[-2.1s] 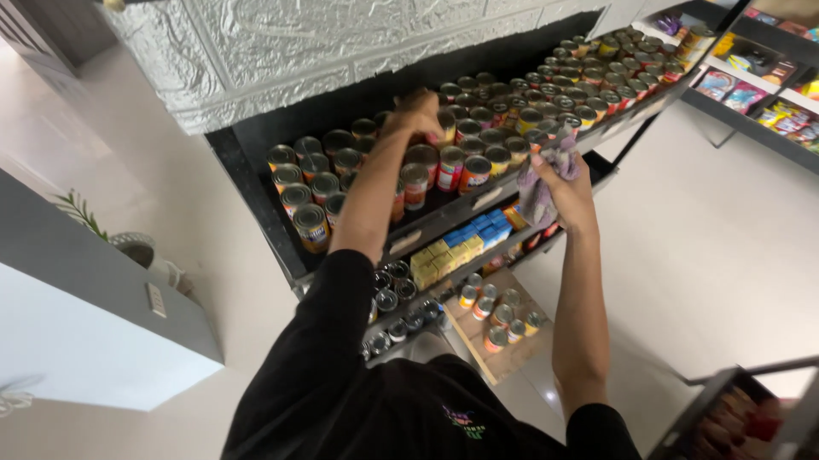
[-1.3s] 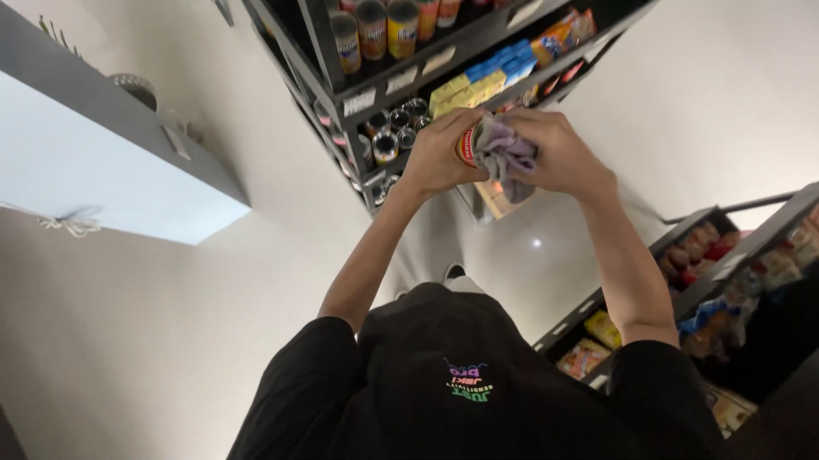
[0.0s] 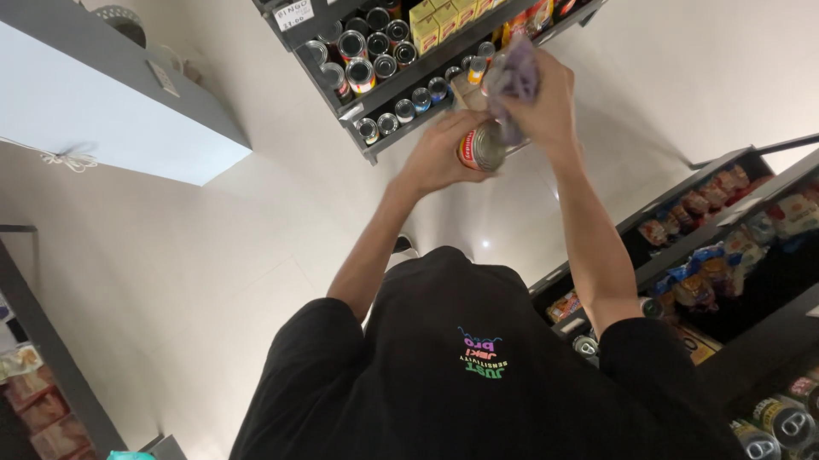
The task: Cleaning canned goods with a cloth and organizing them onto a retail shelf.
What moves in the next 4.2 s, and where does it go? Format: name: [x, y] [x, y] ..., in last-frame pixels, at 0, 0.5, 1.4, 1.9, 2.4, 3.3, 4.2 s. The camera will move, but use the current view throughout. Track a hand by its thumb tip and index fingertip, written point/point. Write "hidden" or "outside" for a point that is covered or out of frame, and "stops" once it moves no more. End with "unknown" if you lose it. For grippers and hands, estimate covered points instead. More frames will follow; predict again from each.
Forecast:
purple cleaning cloth: [514, 82] [516, 96] [520, 93] [504, 110] [466, 117] outside outside
wide yellow and orange can: [479, 148] [472, 140] [479, 141] [465, 154] [407, 47] outside hidden
left hand: [492, 171]/[487, 116] [451, 115]/[467, 92] [463, 115]/[474, 109] [482, 147]/[475, 121] [404, 54]/outside outside outside
right hand: [493, 99]/[512, 66] [504, 90]/[504, 108] [508, 102]/[509, 97] [499, 121]/[498, 108] [445, 112]/[453, 91] outside outside

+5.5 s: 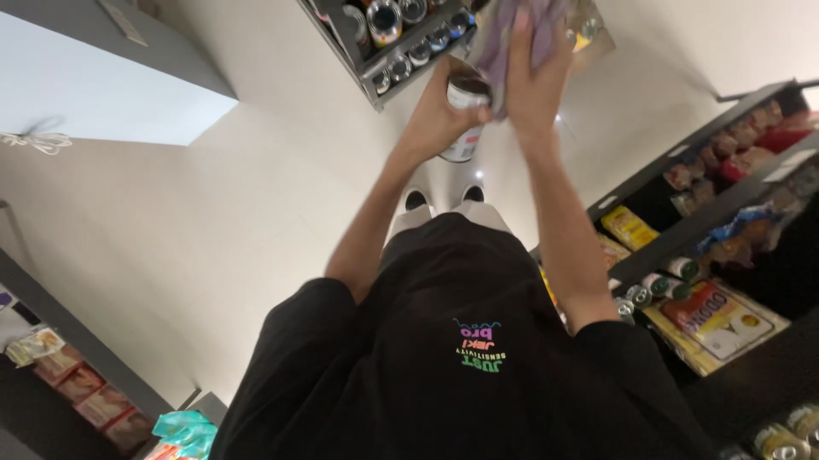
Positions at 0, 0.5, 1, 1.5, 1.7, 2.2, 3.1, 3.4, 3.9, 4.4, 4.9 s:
purple cleaning cloth: [514, 41] [479, 77] [473, 131] [469, 100] [455, 139] outside outside outside outside outside outside
white can with sausage picture: [466, 118] [448, 110] [432, 103] [434, 91] [408, 78] outside outside outside outside outside hidden
left hand: [493, 126]/[476, 79] [482, 150]/[473, 107] [432, 93]/[446, 91] [442, 83]/[442, 72] [390, 46]/[395, 42] outside outside outside outside outside outside
right hand: [518, 31]/[515, 27] [462, 69]/[481, 49] [465, 116]/[469, 104] [447, 125]/[471, 100] [444, 153]/[455, 128] [498, 2]/outside outside outside outside outside outside

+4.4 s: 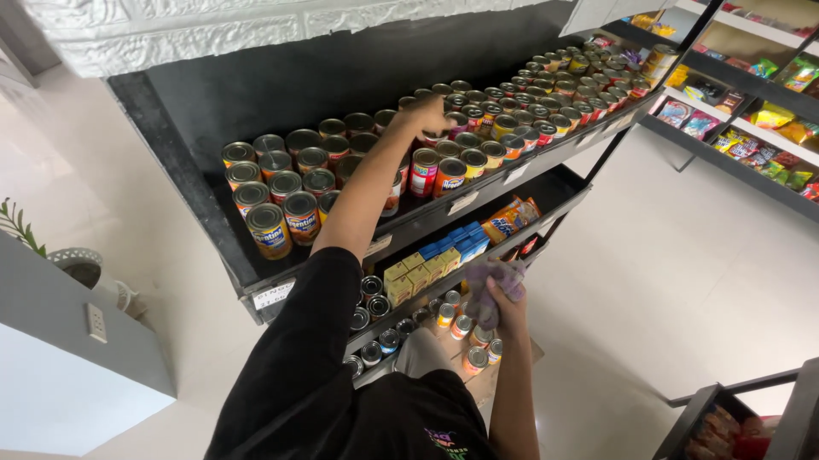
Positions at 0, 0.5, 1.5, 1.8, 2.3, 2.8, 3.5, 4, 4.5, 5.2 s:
purple cleaning cloth: [493, 285] [495, 289] [457, 319] [426, 445] outside outside outside [482, 377] [492, 312] [476, 279]
pink and red can: hidden hidden [419, 368] [408, 415] [401, 429] [393, 446] [400, 427] [425, 251] [417, 90] [423, 106]
left hand: [451, 122]/[436, 122] [422, 126]/[441, 111] [439, 382]/[433, 356] [403, 386]/[411, 359] outside/[439, 428] [403, 445]/[402, 433] [403, 430]/[394, 400] [435, 263]/[427, 225] [417, 93]/[411, 55] [430, 112]/[431, 93]
right hand: [486, 276]/[493, 263] [488, 278]/[494, 263] [448, 306]/[451, 306] [425, 436]/[432, 380] [402, 459]/[431, 450] [453, 450]/[461, 442] outside/[419, 413] [461, 368]/[479, 335] [478, 303]/[484, 283] [464, 266]/[464, 254]

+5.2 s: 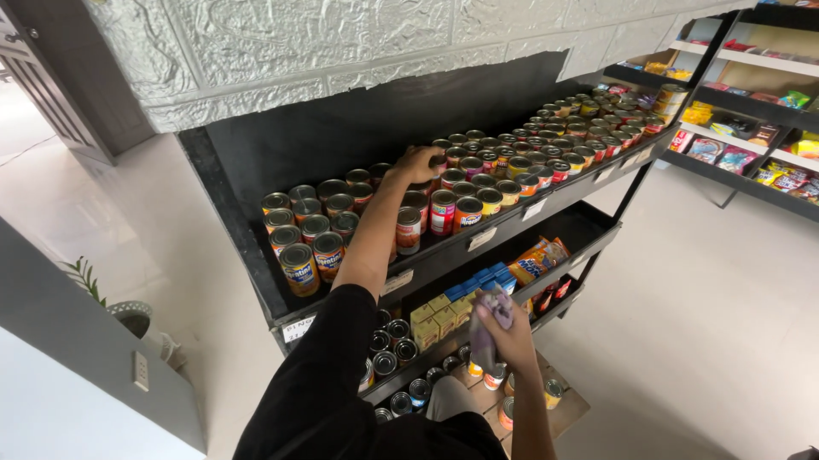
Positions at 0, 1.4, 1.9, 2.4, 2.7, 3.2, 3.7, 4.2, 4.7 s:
purple cleaning cloth: [490, 323] [436, 320] [431, 380] [423, 390] [388, 448] [389, 364] [484, 205] [478, 124] [487, 110]
slim yellow can: hidden hidden [408, 446] [362, 456] [363, 420] [372, 345] [416, 147] [426, 111] hidden
left hand: [441, 170]/[441, 153] [398, 305]/[415, 301] outside/[416, 435] [371, 458]/[364, 411] [361, 414]/[375, 409] [379, 350]/[385, 331] [423, 153]/[405, 131] [433, 114]/[426, 95] [449, 125]/[427, 110]
right hand: [477, 310]/[477, 298] [421, 325]/[450, 289] [414, 379]/[426, 371] [405, 393]/[424, 386] [368, 429]/[383, 436] [378, 370]/[397, 331] [478, 198]/[484, 180] [469, 125]/[473, 114] [478, 109]/[483, 104]

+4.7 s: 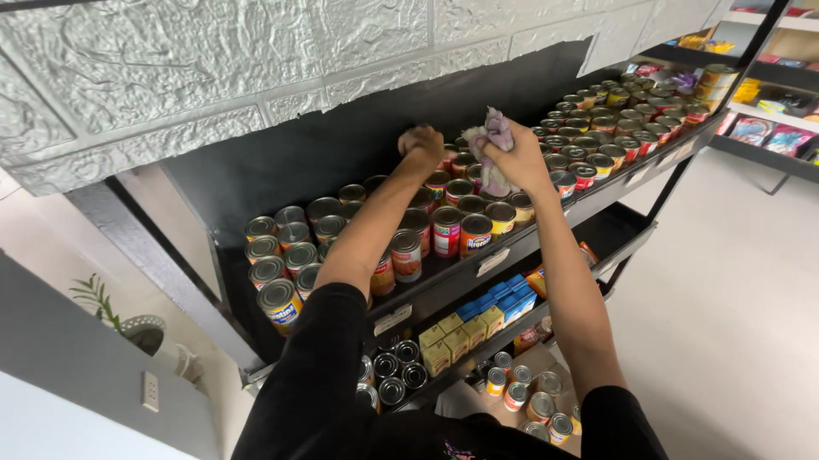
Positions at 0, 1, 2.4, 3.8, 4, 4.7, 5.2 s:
purple cleaning cloth: [491, 147] [526, 169] outside outside outside outside [599, 427]
slim yellow and orange can: hidden hidden outside outside outside [463, 301] [472, 187]
left hand: [450, 152]/[426, 134] [457, 148]/[456, 141] outside/[442, 426] outside outside unknown
right hand: [479, 146]/[486, 139] [512, 164]/[518, 158] [464, 451]/[500, 408] outside outside [644, 444]/[630, 432] [617, 399]/[611, 387]

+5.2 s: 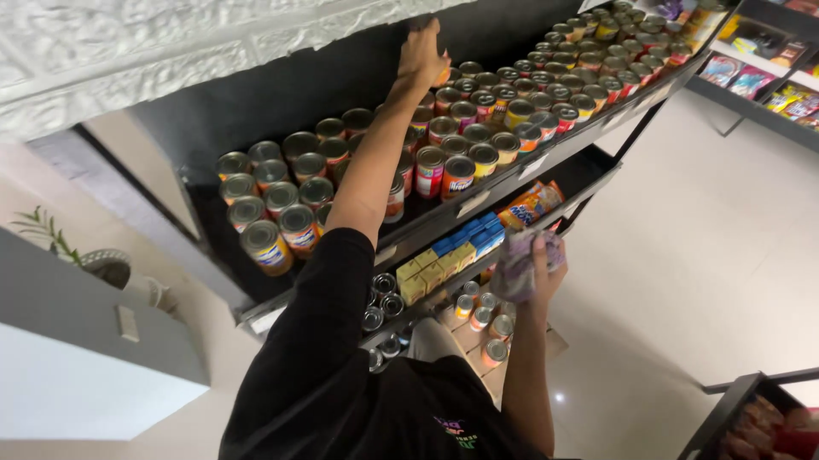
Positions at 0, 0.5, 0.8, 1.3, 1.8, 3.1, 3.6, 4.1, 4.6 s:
purple cleaning cloth: [525, 262] [518, 255] [519, 255] [514, 256] [516, 259] [402, 361] [410, 395] [406, 434] [420, 413]
white labeled can: hidden hidden hidden hidden hidden [379, 410] outside [344, 439] [329, 438]
left hand: [442, 51]/[435, 23] [440, 56]/[432, 38] [444, 65]/[427, 65] [451, 116]/[434, 96] [433, 121]/[448, 101] [406, 449]/[389, 388] outside/[368, 447] [332, 429]/[328, 391] [330, 428]/[324, 389]
right hand: [540, 239]/[539, 233] [531, 236]/[529, 227] [533, 235]/[529, 229] [527, 236]/[525, 226] [525, 238]/[521, 227] [395, 365]/[414, 348] [412, 394]/[418, 369] [403, 421]/[412, 398] [407, 401]/[410, 382]

